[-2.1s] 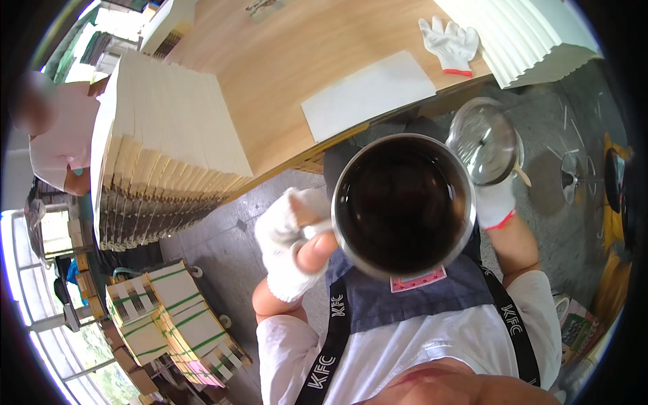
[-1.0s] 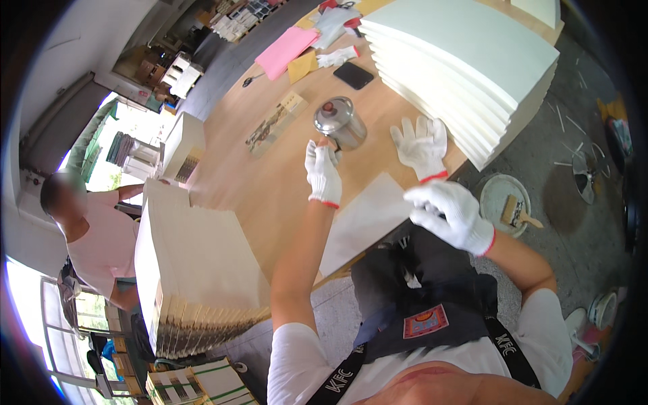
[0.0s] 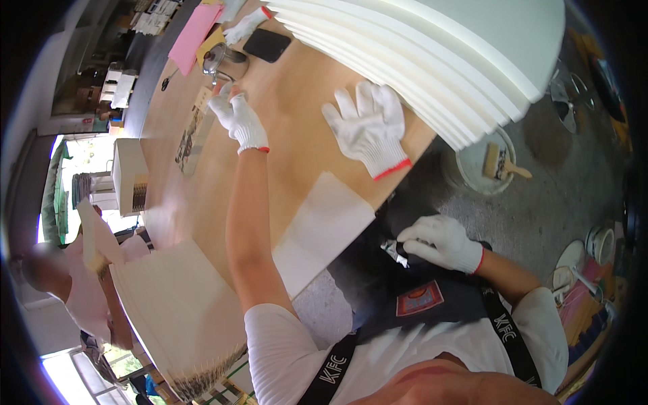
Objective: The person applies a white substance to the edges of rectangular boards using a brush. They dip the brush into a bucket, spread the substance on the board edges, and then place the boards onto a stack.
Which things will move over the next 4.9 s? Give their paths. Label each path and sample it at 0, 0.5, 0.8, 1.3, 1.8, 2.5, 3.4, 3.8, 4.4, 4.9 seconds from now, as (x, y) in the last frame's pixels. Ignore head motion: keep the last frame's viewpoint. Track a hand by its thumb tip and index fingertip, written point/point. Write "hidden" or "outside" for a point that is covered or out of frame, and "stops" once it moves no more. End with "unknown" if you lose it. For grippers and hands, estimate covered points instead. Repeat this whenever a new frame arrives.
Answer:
white rectangular paper sheet: (320, 229) (320, 229) (311, 217) (319, 223) (313, 227) (313, 246) (297, 224) (310, 209) (341, 264) (325, 223)
left hand: (235, 91)/(221, 86) (299, 206)/(280, 183) (286, 253)/(260, 240) (296, 256)/(271, 242) (261, 262)/(258, 250) (291, 288)/(287, 274) (277, 272)/(266, 264) (296, 235)/(278, 212) (314, 295)/(333, 274) (304, 250)/(311, 236)
right hand: (408, 249)/(407, 241) (431, 280)/(431, 271) (366, 252)/(356, 231) (337, 203)/(316, 162) (332, 204)/(313, 165) (337, 218)/(322, 156) (319, 202)/(309, 179) (322, 201)/(315, 185) (347, 273)/(319, 270) (345, 235)/(328, 232)

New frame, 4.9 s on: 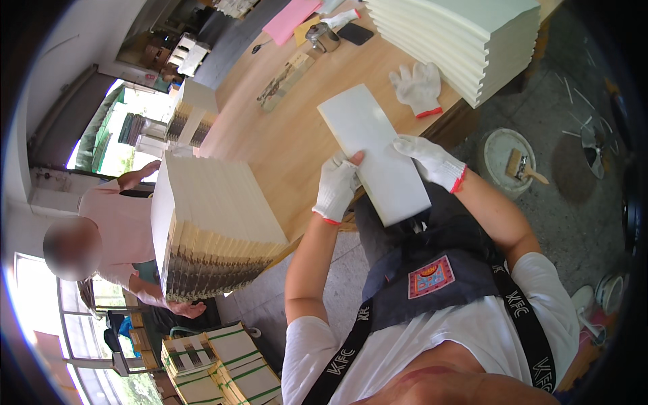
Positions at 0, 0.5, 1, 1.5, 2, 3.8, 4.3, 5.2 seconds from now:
white rectangular paper sheet: (375, 154) (374, 157) (374, 152) (365, 165) stops
wide wooden-handled brush: (523, 167) (523, 167) (523, 167) (523, 167) (523, 167) (535, 137) (505, 173) (506, 168)
round white bucket lid: (507, 159) (507, 159) (507, 159) (507, 159) (507, 159) (521, 197) (515, 238) (511, 235)
left hand: (360, 150)/(366, 148) (360, 158)/(362, 155) (361, 151)/(370, 149) (354, 156)/(356, 156) (359, 154)/(347, 147) (497, 202)/(487, 189) (499, 221)/(502, 209) (495, 217)/(497, 204)
right hand: (393, 140)/(380, 145) (389, 151)/(380, 146) (393, 150)/(379, 149) (442, 143)/(430, 144) (481, 167)/(471, 167) (540, 168)/(541, 159) (507, 185)/(507, 185) (506, 183)/(509, 179)

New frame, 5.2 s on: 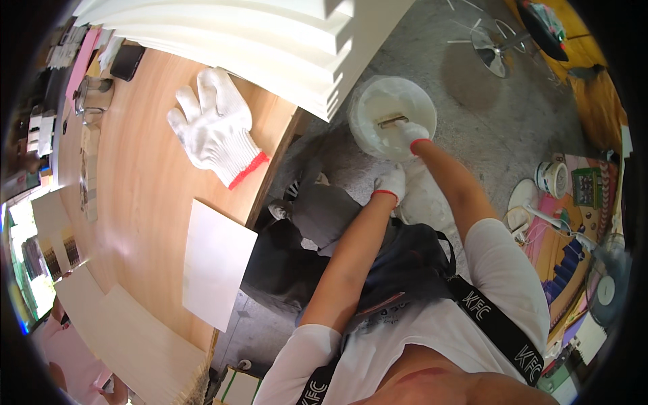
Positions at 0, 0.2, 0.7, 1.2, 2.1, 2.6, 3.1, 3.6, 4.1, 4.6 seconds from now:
wide wooden-handled brush: (393, 122) (389, 132) (423, 117) (417, 121) (430, 99) (454, 91) (434, 25) outside outside outside
round white bucket lid: (426, 196) (428, 197) (433, 188) (431, 172) (405, 136) (395, 116) stops
left hand: (399, 184)/(395, 166) (402, 188)/(394, 171) (403, 185)/(390, 162) (400, 180)/(382, 158) (383, 154)/(366, 146) (353, 128)/(332, 119) unknown
right hand: (398, 133)/(399, 126) (397, 142)/(395, 136) (449, 136)/(436, 127) (443, 141)/(432, 148) (451, 133)/(435, 121) (472, 133)/(455, 114) (407, 74)/(409, 47) (426, 34)/(418, 9) (376, 52)/(384, 20) outside

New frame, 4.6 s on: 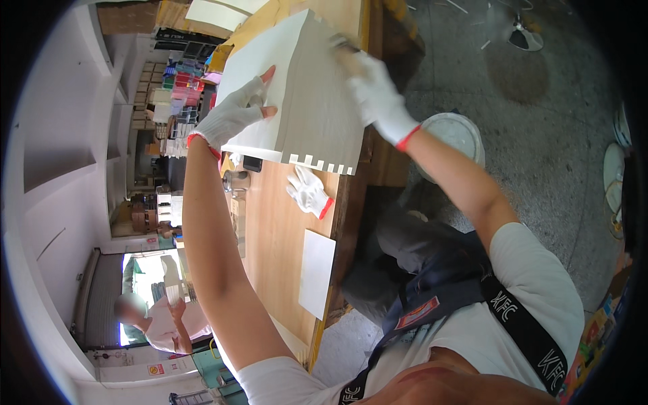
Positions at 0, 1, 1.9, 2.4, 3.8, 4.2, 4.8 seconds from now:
wide wooden-handled brush: (343, 49) (322, 53) (347, 89) (355, 121) (352, 134) (328, 49) (311, 159)
right hand: (352, 84)/(357, 64) (332, 90)/(336, 57) (355, 124)/(360, 101) (363, 155)/(366, 129) (360, 167)/(357, 139) (344, 105)/(345, 76) (328, 202)/(326, 170)

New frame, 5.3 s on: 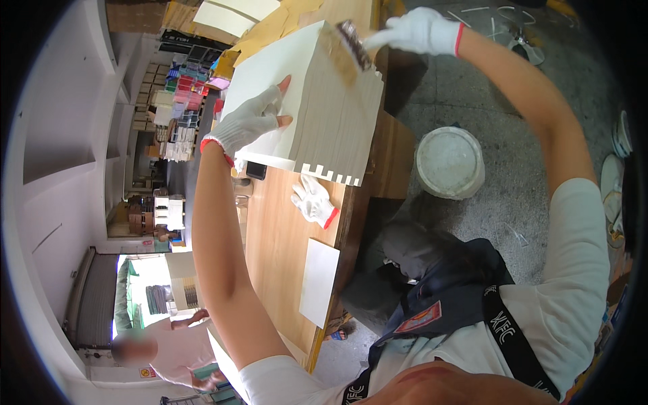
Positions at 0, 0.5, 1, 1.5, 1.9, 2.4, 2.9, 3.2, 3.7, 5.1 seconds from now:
wide wooden-handled brush: (351, 47) (356, 47) (355, 25) (374, 20) (382, 98) (379, 86) (358, 63) (319, 186) (450, 164) (438, 152)
thick white paper block: (266, 86) (266, 86) (266, 86) (266, 86) (266, 86) (266, 86) (266, 86) (266, 86) (261, 98) (248, 94)
left hand: (290, 122)/(287, 82) (288, 121)/(286, 81) (289, 124)/(286, 86) (285, 125)/(282, 87) (286, 123)/(283, 86) (288, 119)/(286, 79) (285, 118)/(284, 88) (287, 120)/(275, 114) (286, 115)/(284, 97) (247, 119)/(257, 112)
right hand: (398, 41)/(372, 43) (398, 44)/(372, 39) (393, 28)/(370, 21) (402, 42)/(384, 25) (397, 125)/(394, 102) (384, 113)/(386, 97) (380, 112)/(376, 90) (342, 233)/(338, 194) (453, 182)/(454, 161) (438, 214)/(432, 204)

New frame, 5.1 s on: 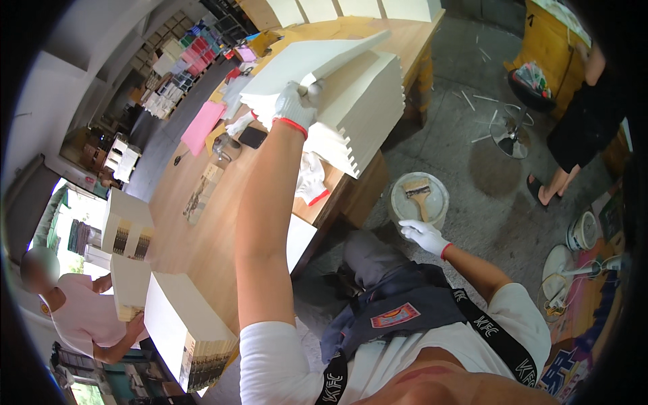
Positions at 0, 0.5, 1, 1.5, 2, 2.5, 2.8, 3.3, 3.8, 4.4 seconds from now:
white rectangular paper sheet: (300, 240) (300, 240) (300, 240) (300, 240) (286, 266) (287, 266) (288, 267) (289, 264) (287, 259) (295, 255)
thick white paper block: (309, 63) (264, 144) (251, 233) (249, 234) (250, 234) (250, 234) (250, 236) (247, 234) stops
left hand: (297, 80)/(306, 80) (210, 196)/(222, 187) (238, 270)/(239, 265) (255, 285)/(238, 284) (274, 296)/(256, 294) (273, 295)/(253, 292) (273, 295)/(252, 290) (276, 292)/(251, 279) (284, 295)/(262, 270) (275, 287)/(266, 270)
right hand: (406, 231)/(402, 224) (323, 164)/(309, 174) (276, 209)/(288, 192) (282, 211)/(290, 194) (308, 234)/(302, 201) (310, 233)/(300, 201) (310, 233)/(301, 200) (309, 233)/(300, 198) (290, 233)/(283, 213) (276, 235)/(295, 224)

